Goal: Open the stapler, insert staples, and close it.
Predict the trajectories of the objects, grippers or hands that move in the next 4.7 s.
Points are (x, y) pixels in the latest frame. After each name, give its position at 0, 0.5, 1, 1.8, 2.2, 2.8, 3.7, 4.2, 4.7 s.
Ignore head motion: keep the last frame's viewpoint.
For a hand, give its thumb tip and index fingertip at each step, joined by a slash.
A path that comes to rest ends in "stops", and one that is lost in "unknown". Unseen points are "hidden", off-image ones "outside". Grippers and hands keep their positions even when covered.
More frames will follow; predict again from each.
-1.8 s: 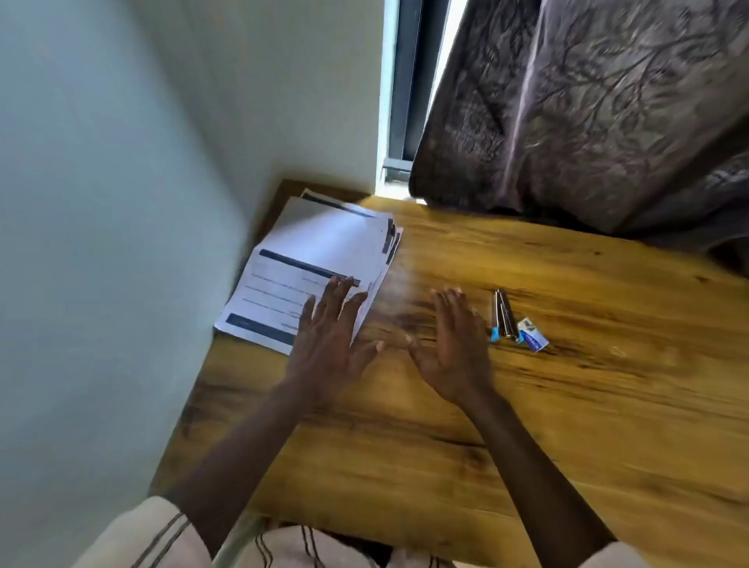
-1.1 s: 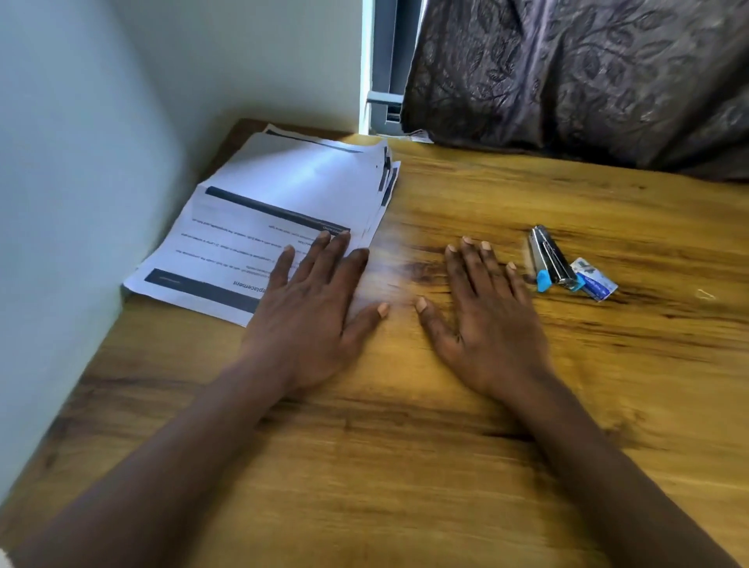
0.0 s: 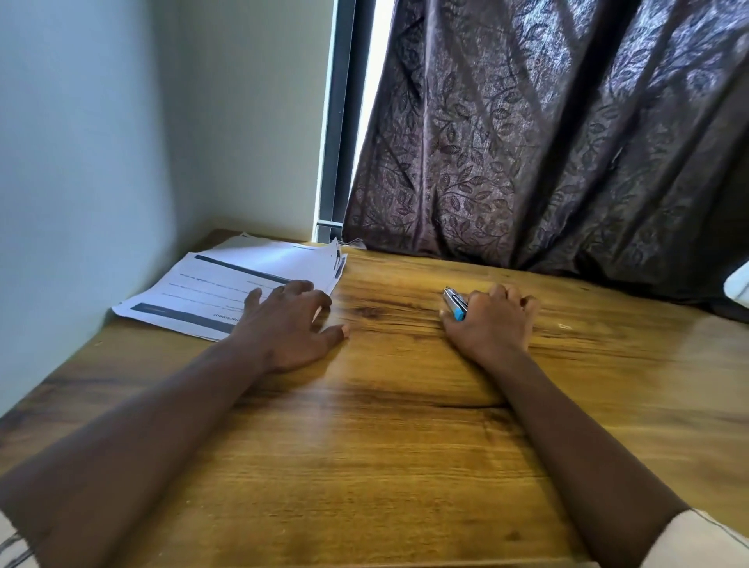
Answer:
metal stapler with blue tips: (455, 305) (443, 300) (367, 307) (371, 298) (365, 308) (360, 301) (378, 281) (385, 291) (397, 314)
left hand: (349, 325)/(333, 303) (349, 324)/(336, 296) (374, 307)/(377, 279) (369, 303)/(368, 283) (371, 303)/(363, 286) (373, 300)/(357, 289) (327, 259)/(331, 250) (333, 262)/(341, 247) (367, 285)/(377, 262)
right hand: (444, 306)/(471, 305) (438, 298)/(452, 295) (376, 289)/(382, 297) (381, 303)/(381, 272) (377, 302)/(378, 278) (368, 298)/(364, 281) (438, 267)/(441, 260) (399, 281)/(395, 281) (385, 281)/(385, 293)

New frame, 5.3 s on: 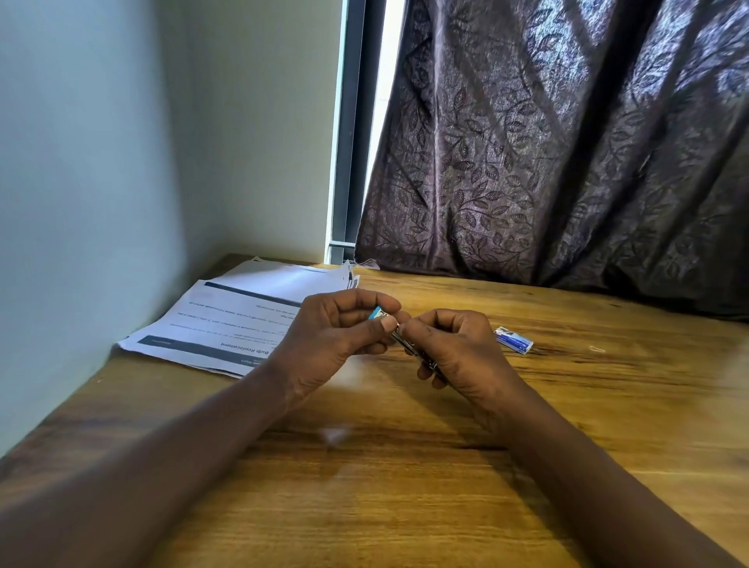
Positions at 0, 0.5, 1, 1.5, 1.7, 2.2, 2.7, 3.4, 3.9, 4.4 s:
metal stapler with blue tips: (419, 353) (417, 358) (408, 353) (410, 355) (408, 356) (406, 350) (396, 364) (404, 369) (409, 367) (410, 368)
left hand: (392, 325)/(396, 308) (385, 324)/(388, 315) (386, 321)/(385, 316) (373, 316)/(378, 311) (371, 316)/(376, 309) (364, 304)/(368, 286) (368, 314)/(369, 284) (378, 320)/(379, 283) (384, 346)/(391, 332) (382, 350)/(389, 339)
right hand: (399, 316)/(405, 338) (397, 316)/(410, 323) (404, 326)/(398, 339) (398, 316)/(405, 326) (398, 322)/(412, 328) (409, 335)/(387, 334) (385, 354)/(369, 343) (385, 357)/(376, 346) (392, 356)/(371, 342) (390, 345)/(374, 340)

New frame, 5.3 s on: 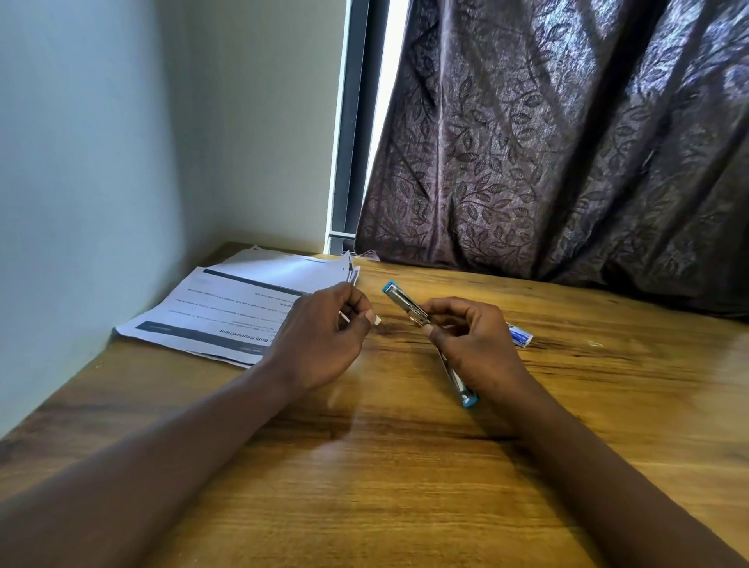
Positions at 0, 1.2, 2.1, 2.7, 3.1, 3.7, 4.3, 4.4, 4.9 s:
metal stapler with blue tips: (433, 334) (420, 344) stops
blue and white staple box: (520, 336) (520, 336) (405, 303) (396, 304) (402, 304) (411, 302) (404, 312) (410, 307) (414, 306)
short staple strip: (376, 320) (372, 371) stops
left hand: (374, 310)/(372, 318) (377, 330)/(373, 347) (385, 311)/(391, 285) (376, 304)/(387, 283) (371, 302)/(385, 280) (363, 298)/(378, 287) (370, 299)/(375, 290) (362, 299)/(378, 293) (390, 305)/(384, 301)
right hand: (424, 326)/(418, 305) (494, 306)/(507, 295) (402, 319)/(402, 284) (420, 314)/(407, 290) (421, 312)/(412, 294) (424, 304)/(417, 291) (413, 316)/(408, 300) (418, 312)/(414, 297) (422, 310)/(416, 293)

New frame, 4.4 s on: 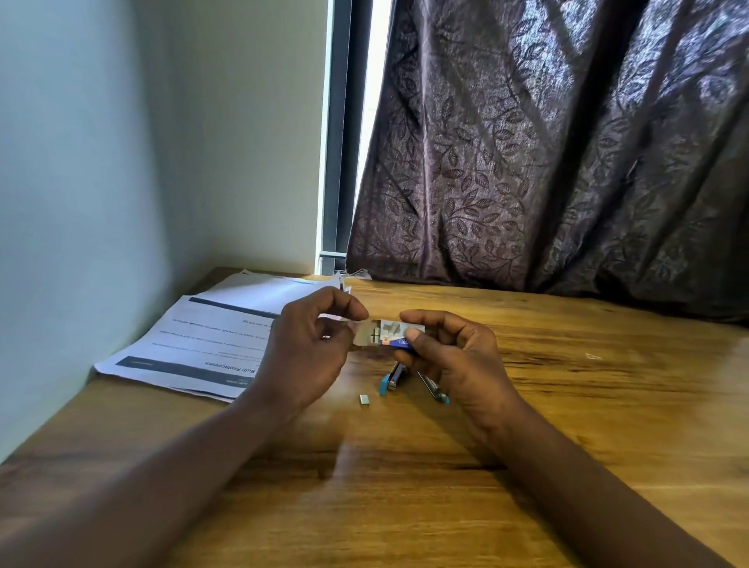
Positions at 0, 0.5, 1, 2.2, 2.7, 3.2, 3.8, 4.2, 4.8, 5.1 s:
blue and white staple box: (398, 334) (403, 332) (413, 328) (417, 346) (418, 349) (416, 356) (415, 353) (431, 343) (448, 337) (446, 337)
long staple strip: hidden hidden hidden hidden hidden hidden (400, 353) (404, 351) (412, 421) (411, 420)
left hand: (351, 324)/(365, 318) (379, 330)/(373, 326) (378, 324)/(373, 321) (387, 354)/(406, 337) (382, 358)/(404, 347) (388, 379)/(405, 369) (387, 352)/(401, 342) (393, 350)/(404, 344) (397, 421)/(422, 409) (364, 388)/(377, 371)
right hand: (408, 336)/(403, 320) (412, 333)/(405, 315) (423, 325)/(416, 308) (427, 336)/(410, 321) (427, 338)/(408, 326) (424, 346)/(404, 336) (423, 343)/(402, 335) (442, 336)/(423, 328) (463, 333)/(447, 324) (460, 332)/(444, 322)

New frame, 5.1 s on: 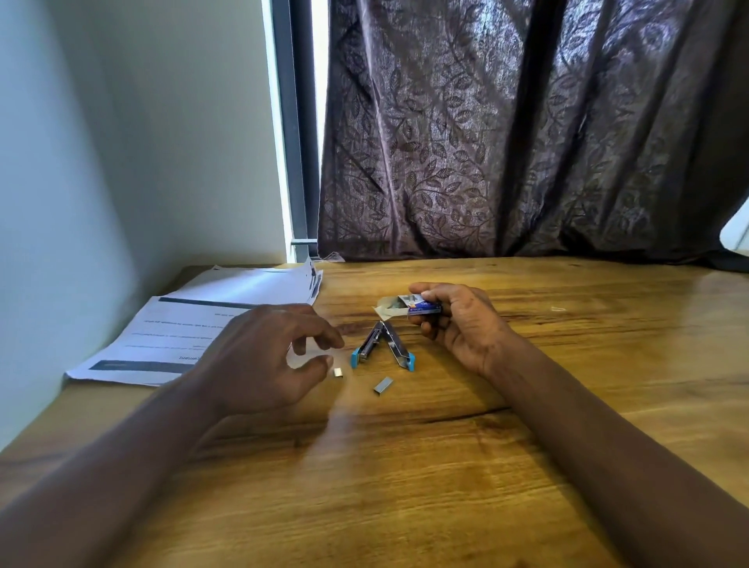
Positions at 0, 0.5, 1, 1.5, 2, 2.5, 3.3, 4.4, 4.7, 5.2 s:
blue and white staple box: (415, 306) (398, 308) (372, 305) (360, 310) (361, 316) (363, 323) (369, 316) (364, 313) (403, 300) (434, 331)
short staple strip: (337, 372) (343, 367) (336, 296) (338, 301) hidden hidden hidden hidden hidden hidden
left hand: (333, 360)/(345, 343) (348, 367)/(346, 358) (333, 301)/(333, 291) (332, 299)/(335, 291) (337, 302)/(335, 301) (342, 325)/(346, 311) (328, 309)/(350, 305) (356, 330)/(358, 309) (372, 333)/(368, 320) (367, 345)/(368, 331)
right hand: (426, 299)/(409, 291) (410, 298)/(396, 291) (381, 308)/(376, 294) (369, 314)/(364, 302) (370, 316)/(361, 309) (370, 323)/(359, 314) (380, 313)/(368, 308) (378, 311)/(371, 294) (408, 294)/(396, 279) (435, 318)/(430, 313)

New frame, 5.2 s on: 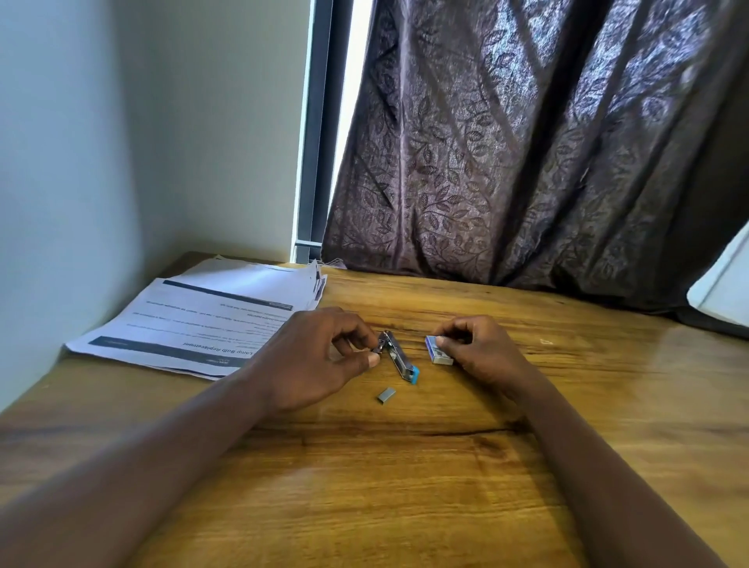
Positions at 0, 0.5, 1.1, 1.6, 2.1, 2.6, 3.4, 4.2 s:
metal stapler with blue tips: (392, 350) (392, 350) (386, 345) (370, 330) (389, 356) (404, 371) (416, 390) (384, 359)
left hand: (378, 355)/(378, 340) (370, 354)/(376, 340) (387, 368)/(375, 331) (324, 298)/(333, 293) (349, 292)/(350, 296) (366, 308)/(363, 304) (376, 325)/(375, 317) (346, 301)/(344, 297)
right hand: (437, 337)/(431, 331) (442, 318)/(436, 305) (394, 364)/(391, 333) (414, 338)/(396, 328) (389, 327)/(360, 345) (372, 329)/(355, 347) (383, 316)/(364, 351) (389, 327)/(370, 344)

